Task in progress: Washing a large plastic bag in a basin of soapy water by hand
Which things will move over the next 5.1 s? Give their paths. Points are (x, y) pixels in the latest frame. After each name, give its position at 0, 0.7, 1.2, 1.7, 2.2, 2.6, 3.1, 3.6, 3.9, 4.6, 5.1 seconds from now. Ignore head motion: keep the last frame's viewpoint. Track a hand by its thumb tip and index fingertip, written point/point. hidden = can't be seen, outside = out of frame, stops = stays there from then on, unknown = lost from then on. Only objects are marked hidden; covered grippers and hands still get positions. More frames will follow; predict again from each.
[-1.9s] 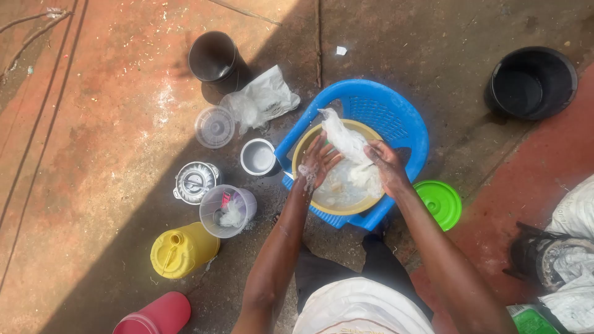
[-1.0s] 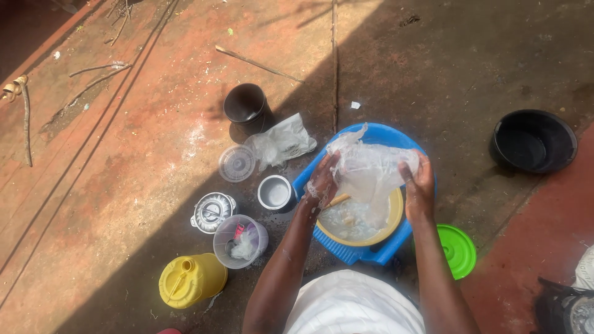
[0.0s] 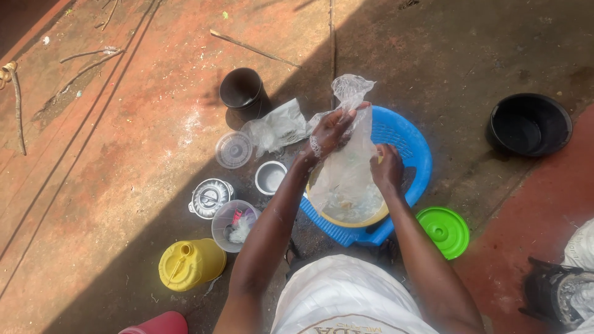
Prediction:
large clear plastic bag: (347, 162) (314, 123) (334, 142) (339, 130) (326, 124) (345, 152) (344, 163) (346, 164) (336, 185) (354, 195) (345, 188)
left hand: (365, 113)/(363, 129) (275, 51)/(258, 66) (296, 115)/(286, 104) (334, 82)/(326, 94) (306, 118)/(304, 104) (360, 186)/(354, 176) (336, 183)/(345, 183) (350, 175)/(361, 183) (343, 184)/(347, 182) (351, 233)/(350, 224) (352, 181)/(355, 192)
right hand: (373, 157)/(376, 150) (431, 154)/(430, 155) (422, 148)/(424, 134) (341, 144)/(341, 137) (353, 135)/(357, 131) (350, 172)/(358, 171) (335, 192)/(341, 182) (348, 181)/(350, 176) (321, 189)/(328, 195) (354, 155)/(354, 159) (347, 187)/(351, 177)

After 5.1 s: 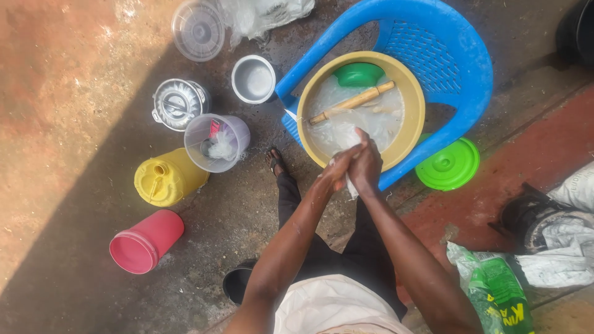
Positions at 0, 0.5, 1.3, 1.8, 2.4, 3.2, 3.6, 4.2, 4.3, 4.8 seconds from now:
large clear plastic bag: (351, 148) (348, 144) (369, 132) (358, 152) (349, 114) (332, 188) (350, 161) (350, 110) stops
left hand: (363, 141)/(363, 148) (358, 139)/(352, 132) (339, 114)/(358, 126) (364, 146)/(370, 151) (351, 141)/(356, 145) (339, 157)/(356, 147) (361, 150)/(359, 155) (348, 132)/(347, 115) (349, 133)/(348, 119) (354, 122)/(350, 118)
right hand: (355, 153)/(363, 136) (352, 119)/(355, 130) (366, 129)/(374, 121) (343, 181)/(344, 174) (340, 151)/(345, 153) (326, 200)/(327, 189) (346, 139)/(352, 144) (374, 106)/(379, 107) (361, 120)/(370, 116) (355, 114)/(362, 108)

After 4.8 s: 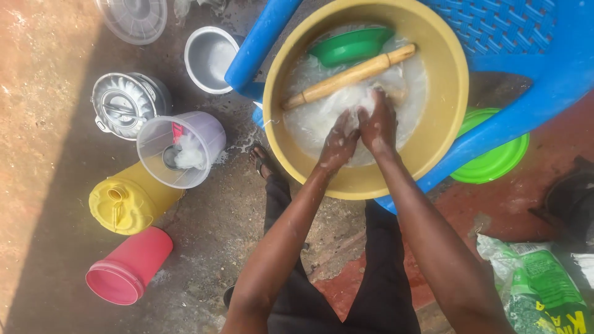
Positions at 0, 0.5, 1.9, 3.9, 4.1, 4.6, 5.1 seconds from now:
large clear plastic bag: (353, 104) (340, 113) (363, 150) (345, 142) (358, 124) (339, 118) (333, 144)
left hand: (360, 124)/(353, 114) (348, 114)/(355, 112) (364, 149)/(368, 150) (347, 123)/(355, 126) (337, 90)/(347, 110) (340, 124)/(341, 126) (335, 112)/(334, 123)
right hand: (360, 108)/(370, 97) (355, 105)/(359, 117) (363, 126)/(370, 118) (344, 125)/(352, 136) (385, 81)/(390, 99) (342, 120)/(346, 114) (326, 150)/(315, 143)

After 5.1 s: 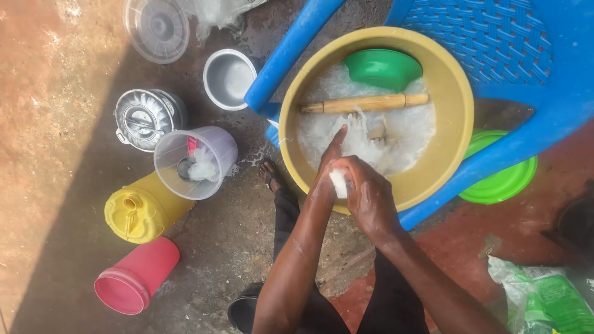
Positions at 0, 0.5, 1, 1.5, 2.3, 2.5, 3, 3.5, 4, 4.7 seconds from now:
large clear plastic bag: (348, 162) (380, 163) (397, 154) (434, 113) (377, 130) (393, 128) (367, 144) (367, 144) (372, 140) (377, 153)
left hand: (350, 132)/(347, 142) (398, 169)/(397, 180) (362, 148)/(366, 145) (310, 152)/(313, 148) (317, 145)/(340, 130) (214, 136)/(241, 132) (259, 159)/(236, 122) (348, 188)/(352, 168) (371, 145)/(361, 141) (374, 153)/(378, 145)
right hand: (342, 169)/(332, 161) (393, 139)/(389, 145) (472, 124)/(452, 130) (468, 138)/(475, 129) (402, 136)/(401, 131) (572, 107)/(573, 101) (482, 162)/(463, 155) (372, 164)/(378, 145) (372, 141)/(377, 141) (392, 122)/(396, 136)

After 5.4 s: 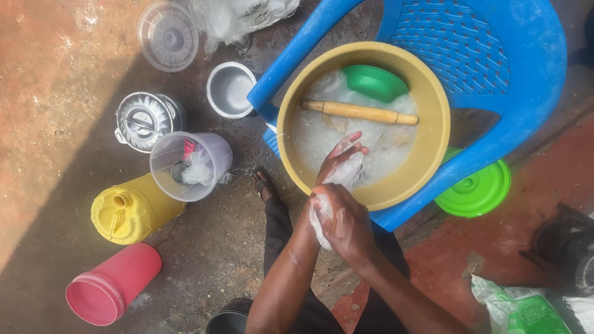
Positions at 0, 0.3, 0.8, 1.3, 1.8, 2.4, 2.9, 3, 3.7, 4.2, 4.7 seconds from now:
large clear plastic bag: (336, 186) (357, 154) (378, 140) (365, 163) (376, 160) (385, 160) (376, 135) (372, 134) (353, 130) (207, 166) (196, 164)
left hand: (351, 146)/(360, 149) (348, 151)/(347, 151) (326, 150)/(329, 142) (332, 130)/(348, 125) (352, 137)/(343, 126) (358, 132)/(365, 138) (352, 111)/(362, 131) (350, 111)/(362, 131) (315, 116)/(324, 115) (127, 173)/(153, 173) (201, 165)/(205, 162)
right hand: (317, 201)/(316, 187) (344, 137)/(351, 140) (344, 147)/(347, 145) (334, 120)/(337, 122) (385, 143)/(377, 145) (354, 154)/(358, 155) (343, 123)/(350, 139) (340, 123)/(350, 139) (314, 113)/(322, 127) (206, 133)/(217, 127) (348, 154)/(362, 147)

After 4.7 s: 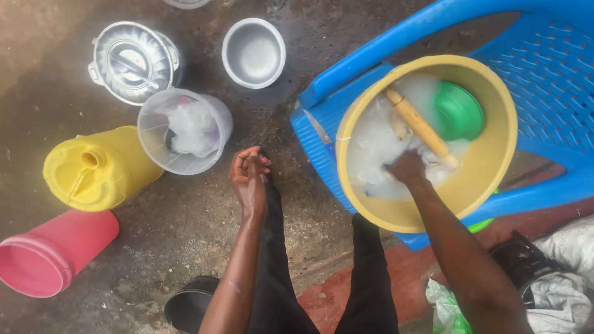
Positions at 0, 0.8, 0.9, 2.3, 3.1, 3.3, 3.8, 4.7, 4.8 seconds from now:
dark scouring pad: hidden hidden hidden hidden hidden hidden (427, 170) (444, 140) (444, 142)
small white soap bar: hidden hidden hidden hidden hidden hidden (433, 161) (440, 145) (422, 164)
left hand: (255, 151)/(258, 148) (394, 155)/(388, 147) (391, 157)/(385, 152) (401, 145)/(400, 135) (370, 170)/(366, 164) (369, 182)/(363, 177) (443, 158)/(436, 158) (442, 147)/(441, 143) (438, 141)/(440, 138)
right hand: (387, 162)/(400, 157) (420, 163)/(431, 157) (408, 161)/(419, 159) (387, 164)/(390, 163) (374, 165)/(377, 165) (361, 167)/(363, 161) (428, 160)/(428, 145) (440, 138)/(442, 138) (432, 150)/(439, 145)

